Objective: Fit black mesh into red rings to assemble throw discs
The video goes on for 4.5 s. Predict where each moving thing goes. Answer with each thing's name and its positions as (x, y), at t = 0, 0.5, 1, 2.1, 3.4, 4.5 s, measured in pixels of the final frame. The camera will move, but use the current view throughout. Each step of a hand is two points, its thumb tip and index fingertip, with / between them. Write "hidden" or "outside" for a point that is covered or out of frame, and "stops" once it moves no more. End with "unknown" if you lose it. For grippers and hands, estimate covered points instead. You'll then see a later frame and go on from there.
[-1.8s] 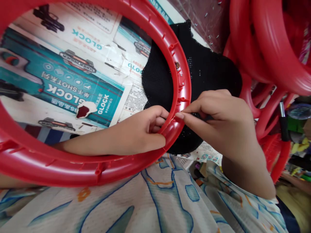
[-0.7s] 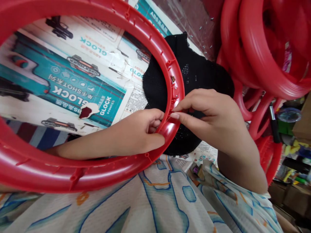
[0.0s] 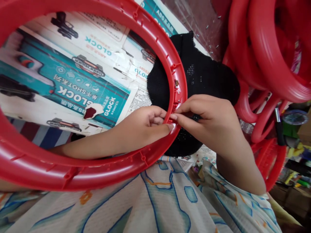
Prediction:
red plastic ring: (78, 84) (73, 88) (74, 86) (72, 93) (74, 89) (75, 90)
left hand: (176, 129)/(172, 126) (167, 130)/(163, 133) (177, 114)/(176, 113) (168, 127)/(169, 126) (172, 114)/(170, 118) (169, 118)/(166, 121)
right hand: (173, 112)/(175, 118) (177, 102)/(176, 107) (176, 100)/(178, 103) (177, 102)/(174, 108) (180, 107)/(174, 106) (173, 111)/(168, 106)

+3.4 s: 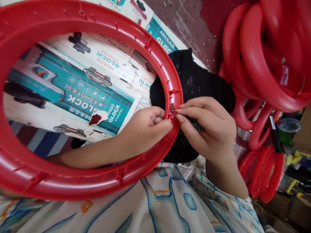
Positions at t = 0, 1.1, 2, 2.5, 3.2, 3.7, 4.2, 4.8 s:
red plastic ring: (84, 99) (84, 100) (94, 97) (93, 96) (105, 94) (115, 92) (112, 92) (116, 104)
left hand: (172, 123)/(170, 126) (169, 125)/(167, 128) (172, 128)/(167, 128) (171, 127)/(171, 129) (167, 129)/(168, 130) (165, 129)/(164, 132) (170, 126)/(169, 130) (165, 135)/(171, 130)
right hand: (179, 116)/(174, 115) (173, 119)/(169, 115) (173, 115)/(167, 120) (172, 115)/(171, 114) (171, 112)/(185, 124) unknown

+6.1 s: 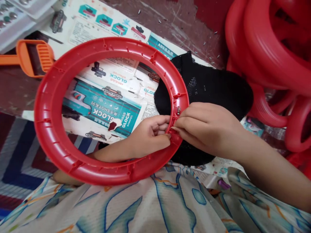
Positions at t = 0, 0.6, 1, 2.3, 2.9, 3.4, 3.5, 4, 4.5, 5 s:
red plastic ring: (112, 111) (105, 111) (102, 112) (50, 87) (63, 94) (83, 114) (82, 116) (100, 121) (16, 99) outside
left hand: (175, 142)/(181, 130) (172, 123)/(171, 109) (181, 116)/(182, 116) (188, 118)/(185, 113) (197, 131)/(203, 126) (189, 159)/(201, 134) (189, 156)/(199, 132) (183, 122)/(180, 126) (181, 106)/(170, 101) (158, 98)/(150, 94)
right hand: (176, 125)/(177, 128) (178, 136)/(178, 138) (171, 136)/(171, 135) (181, 130)/(180, 134) (188, 140)/(189, 149) (185, 142)/(184, 151) (183, 141)/(183, 150) (181, 142)/(181, 143) (177, 130)/(177, 133) (152, 119)/(158, 123)

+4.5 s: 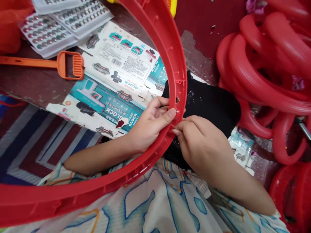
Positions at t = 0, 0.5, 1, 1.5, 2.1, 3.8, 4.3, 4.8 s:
red plastic ring: (68, 91) (42, 89) (38, 92) (17, 89) (55, 88) (173, 85) (171, 129) (182, 138)
black mesh with white Throw Ball logo: (200, 115) (200, 115) (200, 115) (200, 115) (193, 128) outside outside (279, 159)
plain black mesh piece: hidden hidden hidden hidden hidden (252, 162) (266, 152) (230, 135)
left hand: (182, 108)/(173, 105) (163, 103)/(158, 98) (163, 100)/(156, 97) (158, 93)/(149, 93) (156, 88)/(153, 94) (231, 119)/(233, 124) (218, 141)/(221, 162) (185, 148)/(193, 159)
right hand: (177, 129)/(177, 133) (160, 116)/(162, 121) (163, 113)/(164, 120) (156, 113)/(158, 122) (174, 154)/(177, 141) unknown

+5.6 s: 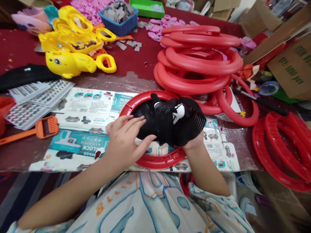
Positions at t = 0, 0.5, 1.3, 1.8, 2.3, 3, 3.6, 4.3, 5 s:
black mesh with white Throw Ball logo: (179, 120) (180, 116) (155, 168) (151, 163) outside (156, 124) (155, 117) stops
plain black mesh piece: (155, 120) (112, 100) (83, 111) stops
left hand: (152, 134)/(146, 122) (102, 95)/(101, 94) (142, 152)/(160, 152) (137, 154)/(137, 166) (112, 201)/(111, 196) (153, 97)/(149, 99) (151, 93)/(150, 95) (150, 93)/(147, 96) (150, 94)/(153, 95)
right hand: (189, 106)/(180, 105) (201, 106)/(194, 104) (168, 163)/(150, 160) (177, 160)/(165, 163) outside/(156, 227) (162, 98)/(159, 97) (162, 97)/(157, 96) (159, 99)/(155, 96) (165, 95)/(164, 93)

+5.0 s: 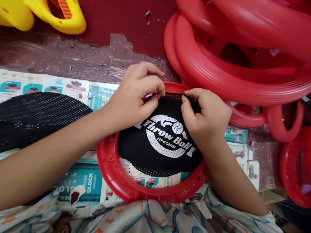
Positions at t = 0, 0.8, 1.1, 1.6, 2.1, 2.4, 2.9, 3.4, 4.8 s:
red plastic ring: (155, 142) (155, 142) (155, 142) (154, 150) (162, 164) (166, 169) (168, 159) (166, 154) (163, 154)
black mesh with white Throw Ball logo: (161, 135) (162, 137) (163, 137) (161, 139) (164, 145) (166, 152) (165, 148) (164, 147) (165, 145)
left hand: (157, 96)/(162, 96) (161, 103)/(174, 96) (160, 104)/(172, 95) (165, 102)/(168, 85) (164, 101)/(159, 106) (160, 100)/(162, 98) (160, 110)/(164, 96) (158, 113)/(154, 113) (151, 114)/(170, 109)
right hand: (185, 97)/(182, 92) (185, 102)/(177, 96) (186, 102)/(178, 96) (184, 106)/(180, 96) (179, 112)/(178, 113) (173, 116)/(168, 118) (167, 111)/(163, 112) (164, 109)/(162, 111) (177, 106)/(174, 108)

